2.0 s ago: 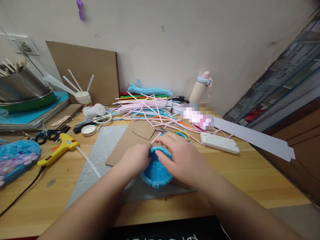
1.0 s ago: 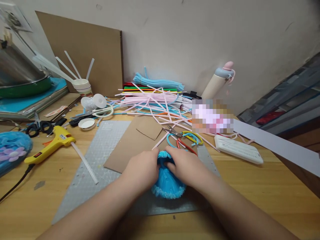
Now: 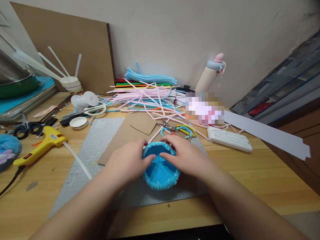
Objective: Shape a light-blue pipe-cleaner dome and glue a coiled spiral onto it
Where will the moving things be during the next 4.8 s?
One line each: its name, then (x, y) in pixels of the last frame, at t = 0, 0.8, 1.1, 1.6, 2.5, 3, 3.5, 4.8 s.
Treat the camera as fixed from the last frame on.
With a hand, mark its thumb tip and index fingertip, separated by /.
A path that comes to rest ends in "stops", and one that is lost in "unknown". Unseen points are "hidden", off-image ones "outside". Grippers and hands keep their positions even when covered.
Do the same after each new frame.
light-blue pipe-cleaner dome: (161, 166) (161, 167) (161, 165) (164, 159) (164, 160) (164, 157) (163, 156) (160, 160)
left hand: (153, 154)/(147, 149) (152, 159)/(149, 153) (157, 154)/(146, 148) (160, 157)/(153, 148) (162, 161)/(151, 153) (161, 158)/(152, 144) (162, 160)/(153, 144) (157, 165)/(151, 145)
right hand: (162, 153)/(161, 143) (162, 160)/(164, 151) (166, 160)/(174, 158) (167, 159)/(166, 142) (167, 158)/(165, 142) (166, 157)/(165, 142) (167, 161)/(164, 142) (167, 173)/(162, 146)

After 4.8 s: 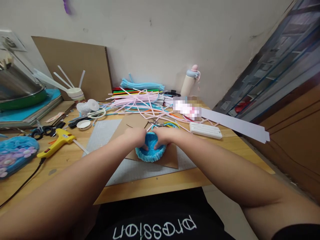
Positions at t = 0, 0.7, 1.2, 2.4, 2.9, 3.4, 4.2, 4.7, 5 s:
left hand: (148, 152)/(144, 138) (147, 156)/(143, 138) (146, 156)/(144, 137) (142, 157)/(147, 161) unknown
right hand: (155, 155)/(152, 138) (157, 154)/(153, 137) (156, 154)/(154, 138) (160, 161)/(152, 161) (161, 163)/(155, 162) (158, 162)/(154, 161) (156, 162)/(150, 158) (157, 160)/(148, 156) (154, 137)/(152, 137)

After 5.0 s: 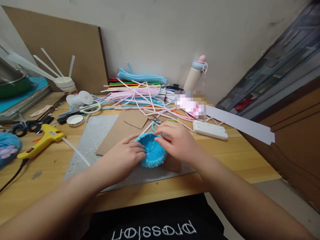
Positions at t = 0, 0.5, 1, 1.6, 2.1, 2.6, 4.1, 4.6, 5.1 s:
light-blue pipe-cleaner dome: (151, 151) (153, 148) (153, 149) (152, 150) (144, 138) (141, 140) (120, 140) (127, 140) (130, 141)
left hand: (140, 160)/(145, 163) (141, 160)/(148, 161) (141, 160)/(146, 161) (140, 163)/(149, 162) (134, 130)/(143, 128) (130, 126)/(140, 126) (104, 118)/(103, 114) (130, 155)/(134, 131) (135, 159)/(133, 127)
right hand: (156, 139)/(154, 138) (152, 134)/(150, 134) (153, 127)/(156, 122) (162, 119)/(158, 125) (153, 125)/(147, 121) (152, 131)/(149, 121) (149, 134)/(141, 130) (143, 135)/(136, 127) (144, 136)/(136, 131)

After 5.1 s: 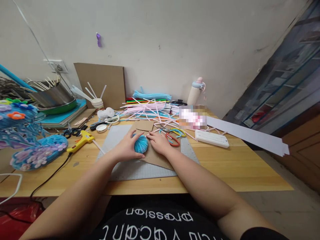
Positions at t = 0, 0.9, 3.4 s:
light-blue pipe-cleaner dome: (140, 144) (159, 131) (157, 138)
left hand: (144, 157)/(143, 133) (141, 120)/(143, 116) unknown
right hand: (151, 140)/(145, 136) (168, 122)/(152, 120) (160, 131)/(150, 129)

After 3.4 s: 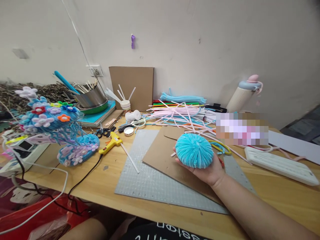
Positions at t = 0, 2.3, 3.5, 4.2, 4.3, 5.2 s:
light-blue pipe-cleaner dome: (194, 151) (189, 152) (177, 147) (179, 157) (181, 160) (182, 163)
right hand: (199, 143)/(185, 138) (199, 140)/(179, 141) (193, 140)/(180, 141) (193, 143)/(182, 143) (193, 144)/(184, 143) (187, 146)/(184, 144)

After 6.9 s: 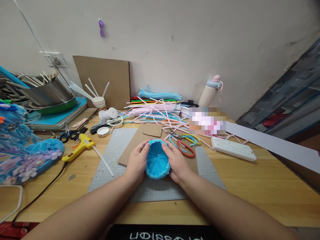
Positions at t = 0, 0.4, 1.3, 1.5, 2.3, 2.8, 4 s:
light-blue pipe-cleaner dome: (158, 159) (158, 158) (157, 153) (158, 150) (158, 159) (159, 161) (156, 159)
left hand: (152, 143)/(152, 141) (149, 141)/(154, 142) (142, 137)/(150, 138) (153, 147)/(153, 141) (148, 159)/(155, 153) (149, 161)/(159, 155) (151, 149)/(151, 144)
right hand: (161, 143)/(160, 140) (172, 136)/(165, 138) (168, 139)/(163, 138) (168, 140)/(166, 135) (167, 162)/(161, 153) (166, 161)/(158, 153) (161, 145)/(160, 141)

